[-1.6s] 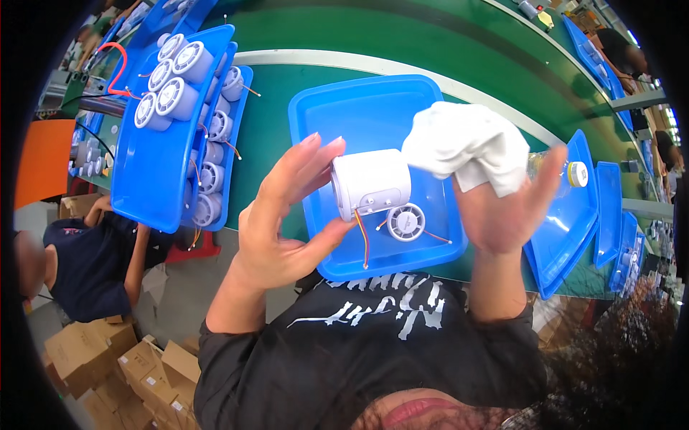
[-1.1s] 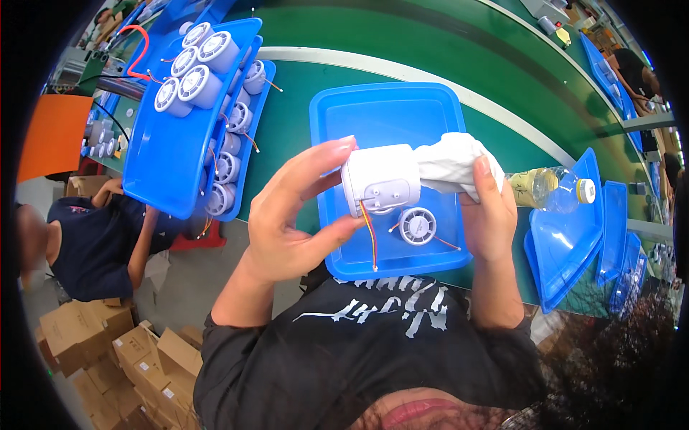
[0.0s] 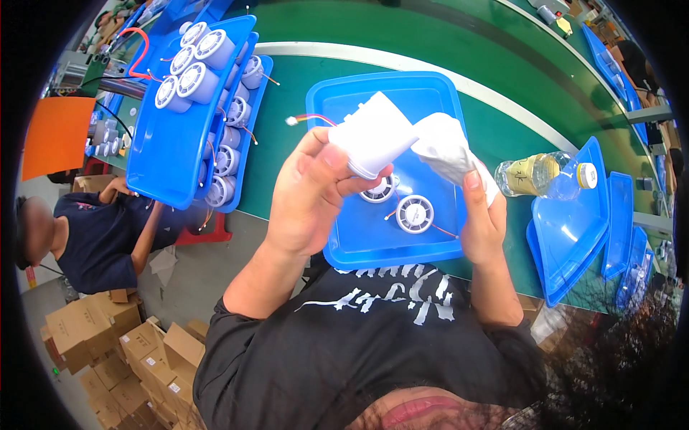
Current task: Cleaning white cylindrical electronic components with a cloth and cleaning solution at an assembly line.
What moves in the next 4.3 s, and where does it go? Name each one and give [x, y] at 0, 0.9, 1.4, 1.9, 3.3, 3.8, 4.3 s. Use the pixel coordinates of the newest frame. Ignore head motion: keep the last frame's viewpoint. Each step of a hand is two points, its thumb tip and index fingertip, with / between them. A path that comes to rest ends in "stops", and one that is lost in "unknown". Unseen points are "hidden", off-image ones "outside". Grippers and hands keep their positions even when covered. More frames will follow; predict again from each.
white cleaning cloth: [450, 153] [447, 142] [280, 266] [442, 180] [345, 253] [369, 213] [438, 207]
white cylindrical component with wires: [374, 134] [318, 106] [325, 93] [384, 142] [370, 125] stops
left hand: [335, 148]/[351, 130] [271, 125]/[344, 107] [265, 115]/[346, 92] [356, 179]/[337, 111] [327, 165]/[305, 129] [324, 163]/[312, 130] [261, 409]/[282, 370]
right hand: [472, 170]/[444, 144] [472, 155]/[450, 136] [342, 273]/[300, 243] [457, 172]/[437, 165] [315, 188]/[302, 194] [378, 200]/[371, 202] [444, 199]/[428, 199]

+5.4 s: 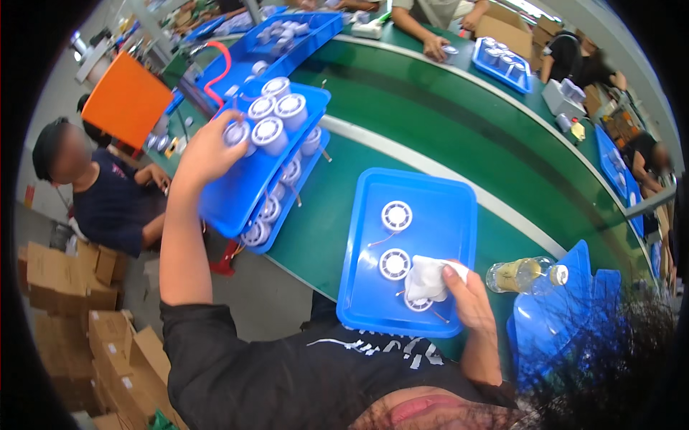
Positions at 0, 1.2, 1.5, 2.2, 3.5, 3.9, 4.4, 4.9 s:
white cleaning cloth: [431, 278] [470, 287] [432, 260] [402, 360] [432, 277] [439, 279] [436, 281] [443, 284]
white cylindrical component with wires: [238, 137] [435, 270] [410, 257] [406, 336] [419, 262] [423, 272] [413, 272] [420, 276]
left hand: [240, 140]/[236, 115] [423, 290]/[430, 239] [422, 287]/[427, 239] [379, 334]/[414, 314] [406, 284]/[405, 243] [406, 292]/[407, 252] [398, 290]/[410, 243] [404, 301]/[422, 254]
right hand: [447, 266]/[430, 270] [455, 284]/[455, 278] [435, 294]/[444, 263] [424, 287]/[382, 304] [440, 280]/[432, 271] [433, 296]/[430, 278] [445, 278]/[432, 284] [453, 276]/[439, 286]

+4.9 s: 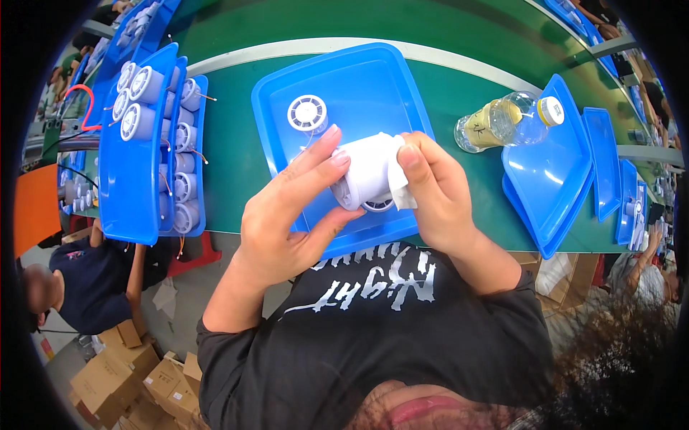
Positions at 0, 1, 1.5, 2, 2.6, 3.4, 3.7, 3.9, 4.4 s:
white cleaning cloth: [396, 170] [403, 171] [400, 139] [424, 131] [407, 164] [415, 142] [416, 140] [384, 169] [407, 160]
white cylindrical component with wires: [363, 172] [366, 173] [348, 188] [346, 185] [346, 184] [342, 187] [340, 180] [328, 187] [347, 189]
left hand: [356, 213]/[340, 145] [343, 200]/[340, 151] [326, 218]/[304, 193] [325, 217]/[297, 193] [322, 208]/[328, 198] [315, 205]/[330, 220] [319, 207]/[324, 208] [322, 209]/[322, 203] [313, 205]/[340, 229]
right hand: [404, 155]/[393, 175] [404, 129]/[378, 137] [417, 136]/[390, 129] [426, 183]/[396, 146] [434, 178]/[388, 155] [440, 145]/[400, 126] [446, 169]/[412, 132] [396, 217]/[384, 174] [435, 189]/[392, 162]

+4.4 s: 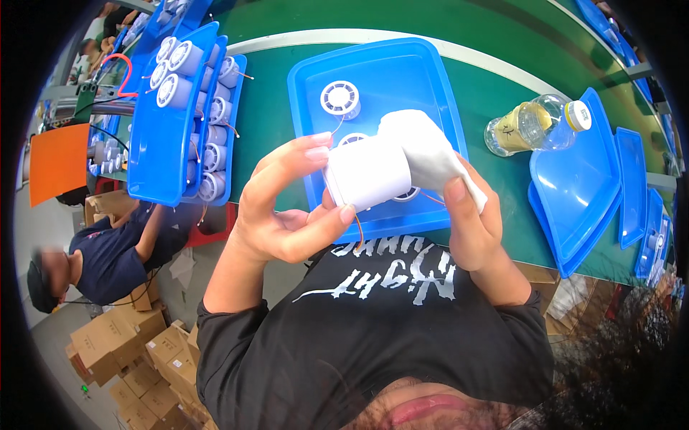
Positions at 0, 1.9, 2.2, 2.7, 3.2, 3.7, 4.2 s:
white cleaning cloth: [428, 150] [404, 173] [384, 180] [395, 203] [421, 212] [424, 247] [440, 242]
white cylindrical component with wires: [367, 172] [336, 130] stops
left hand: [334, 185]/[354, 207] [352, 150]/[356, 131] [349, 168]/[346, 156] [372, 205]/[376, 170] [395, 199]/[401, 179] [404, 231]/[423, 208] [435, 276]/[439, 199]
right hand: [453, 181]/[415, 152] [454, 155]/[417, 140] [424, 154]/[385, 148] [412, 186]/[401, 179] [447, 236]/[461, 157] [451, 250]/[451, 232] [448, 222]/[455, 221]

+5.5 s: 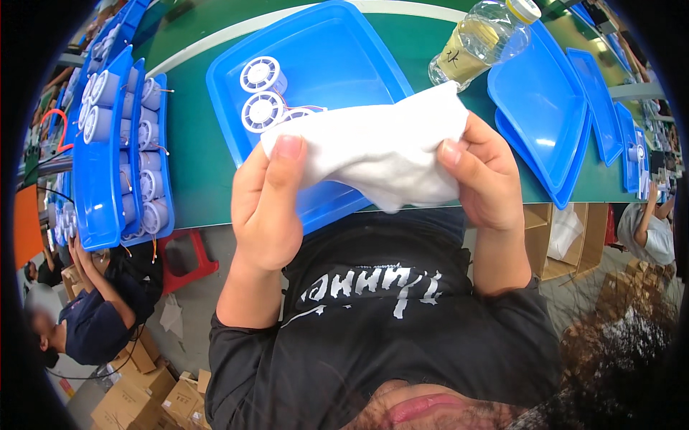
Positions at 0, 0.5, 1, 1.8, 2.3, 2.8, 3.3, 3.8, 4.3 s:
white cleaning cloth: [371, 148] [347, 170] [345, 157] [427, 218] [383, 180] [373, 168] [343, 190] [352, 186] [338, 154]
left hand: [278, 140]/[318, 117] [256, 172]/[310, 128] [273, 138]/[302, 106] [362, 192]/[346, 127] [310, 181]/[277, 116] [300, 190]/[276, 129] [320, 269]/[251, 236] [322, 261]/[174, 206] [307, 221]/[282, 233]
right hand: [447, 135]/[416, 110] [453, 141]/[410, 91] [429, 166]/[447, 86] [479, 249]/[502, 206] [459, 214]/[458, 171] [448, 228]/[449, 184] [429, 200]/[425, 142] [423, 197]/[382, 117] [403, 180]/[410, 99]

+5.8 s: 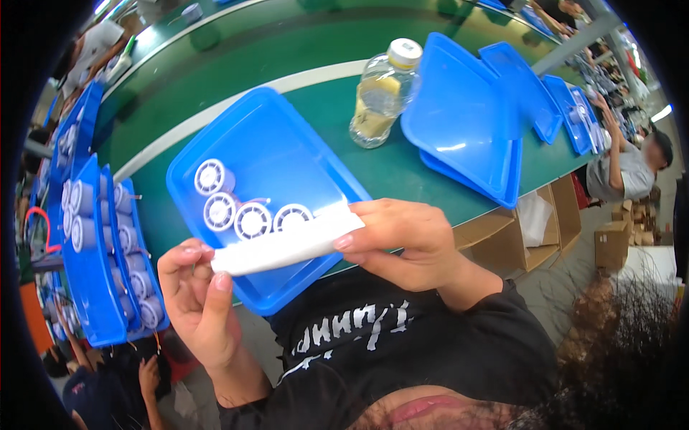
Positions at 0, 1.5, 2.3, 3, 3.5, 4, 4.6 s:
white cleaning cloth: [289, 243] [319, 236] [367, 268] [295, 227] [272, 197] [253, 190] [256, 198]
clear plastic bottle with yellow label: [383, 95] [383, 95] [383, 95] [383, 95] [383, 95] [381, 103] [304, 165]
left hand: [227, 281]/[191, 247] [286, 256]/[272, 222] [251, 335]/[257, 333] [304, 238]/[308, 198] [243, 197]/[264, 170] [220, 194]/[247, 158] [217, 192]/[251, 163]
right hand: [353, 252]/[342, 237] [360, 238]/[337, 195] [434, 241]/[440, 257] [522, 238]/[532, 248] [476, 73]/[482, 42] [374, 134]/[390, 87] [403, 173]/[329, 119]

